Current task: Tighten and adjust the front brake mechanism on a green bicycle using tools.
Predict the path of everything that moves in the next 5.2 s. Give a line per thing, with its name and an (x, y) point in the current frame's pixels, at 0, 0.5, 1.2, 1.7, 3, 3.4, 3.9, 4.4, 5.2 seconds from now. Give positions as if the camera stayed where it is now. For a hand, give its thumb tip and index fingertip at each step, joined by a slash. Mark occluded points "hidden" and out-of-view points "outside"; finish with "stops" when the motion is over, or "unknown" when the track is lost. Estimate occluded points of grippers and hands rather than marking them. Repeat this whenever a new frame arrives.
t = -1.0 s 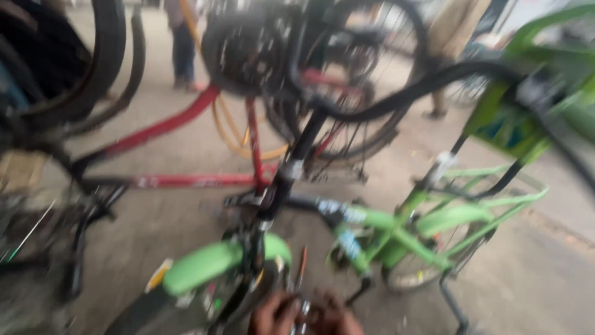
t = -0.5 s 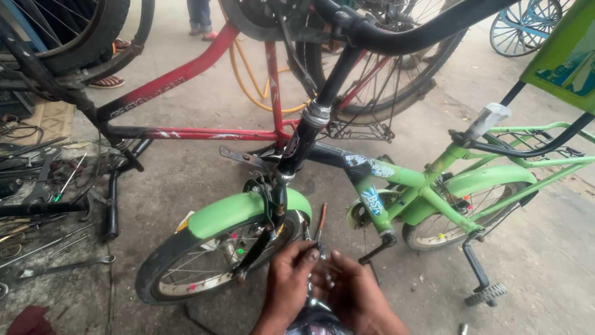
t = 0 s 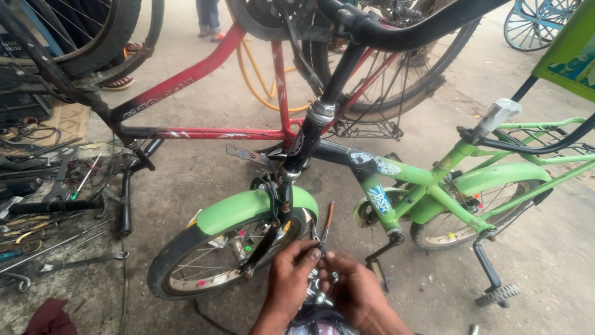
small black brake pad with bolt: (318, 248) (240, 254) (233, 239) (235, 235) (258, 232) stops
small silver nut: (335, 276) hidden hidden hidden (266, 236) (266, 235) (266, 235) (266, 235) hidden
left hand: (318, 251)/(322, 246) (256, 244)/(256, 240) (235, 236)/(235, 234) (243, 233)/(246, 233) (249, 230)/(253, 228) stops
right hand: (332, 255)/(327, 256) (332, 263)/(325, 258) (314, 279)/(308, 274) (308, 283)/(303, 280) (268, 238)/(269, 235) (276, 238)/(275, 237) (288, 246)/(282, 239) (271, 239)/(271, 233) (267, 239)/(269, 237)

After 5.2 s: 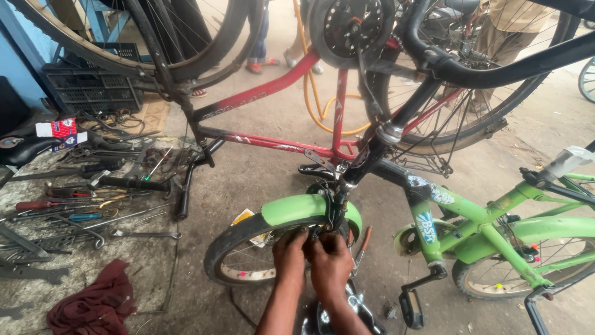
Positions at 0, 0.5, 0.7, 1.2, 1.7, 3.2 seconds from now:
right hand: (317, 240)/(318, 239) (312, 252)/(317, 243) (311, 252)/(318, 241) (317, 239)/(318, 243) (317, 241)/(322, 239) (309, 238)/(323, 234)

